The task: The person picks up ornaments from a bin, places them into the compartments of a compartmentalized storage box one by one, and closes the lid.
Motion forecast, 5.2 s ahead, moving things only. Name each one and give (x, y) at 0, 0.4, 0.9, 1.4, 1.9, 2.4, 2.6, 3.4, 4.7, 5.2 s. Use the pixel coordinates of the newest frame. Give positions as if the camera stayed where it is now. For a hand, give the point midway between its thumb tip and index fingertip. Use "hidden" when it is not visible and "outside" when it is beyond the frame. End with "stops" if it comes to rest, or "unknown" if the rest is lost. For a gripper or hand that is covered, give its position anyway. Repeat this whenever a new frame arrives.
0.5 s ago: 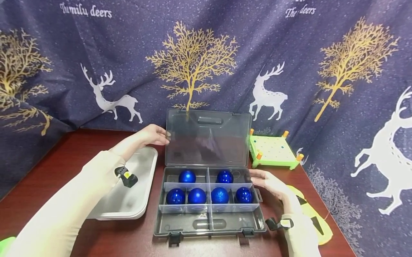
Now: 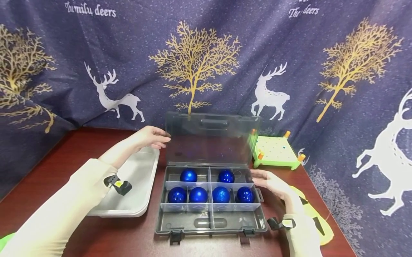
gray translucent compartment storage box with hinged lid: (210, 180) (209, 181) (210, 183) (210, 189) (210, 193) (211, 194) (211, 195) (211, 193) (211, 189) (210, 189)
left hand: (168, 139) (166, 140) (163, 143) (160, 153) (160, 164) (158, 174) (159, 180) (162, 182) (167, 189) (167, 181)
right hand: (250, 177) (255, 173) (259, 163) (266, 164) (267, 169) (263, 173) (263, 177) (260, 182) (256, 186) (252, 174)

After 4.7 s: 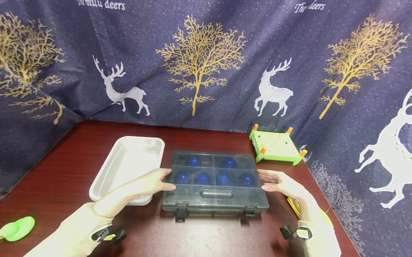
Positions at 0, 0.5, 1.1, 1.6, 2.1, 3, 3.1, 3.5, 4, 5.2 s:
left hand: (172, 180) (173, 172) (177, 203) (173, 226) (168, 234) (173, 231) (173, 231) (172, 227) (172, 228) (179, 211)
right hand: (259, 179) (255, 167) (204, 171) (181, 192) (179, 195) stops

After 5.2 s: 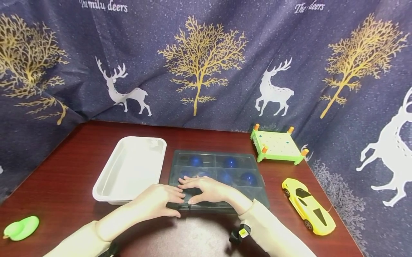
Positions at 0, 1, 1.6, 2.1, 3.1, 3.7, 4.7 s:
left hand: (181, 210) (183, 207) (189, 200) (221, 197) (250, 209) stops
right hand: (182, 196) (182, 196) (188, 194) (224, 184) (239, 184) stops

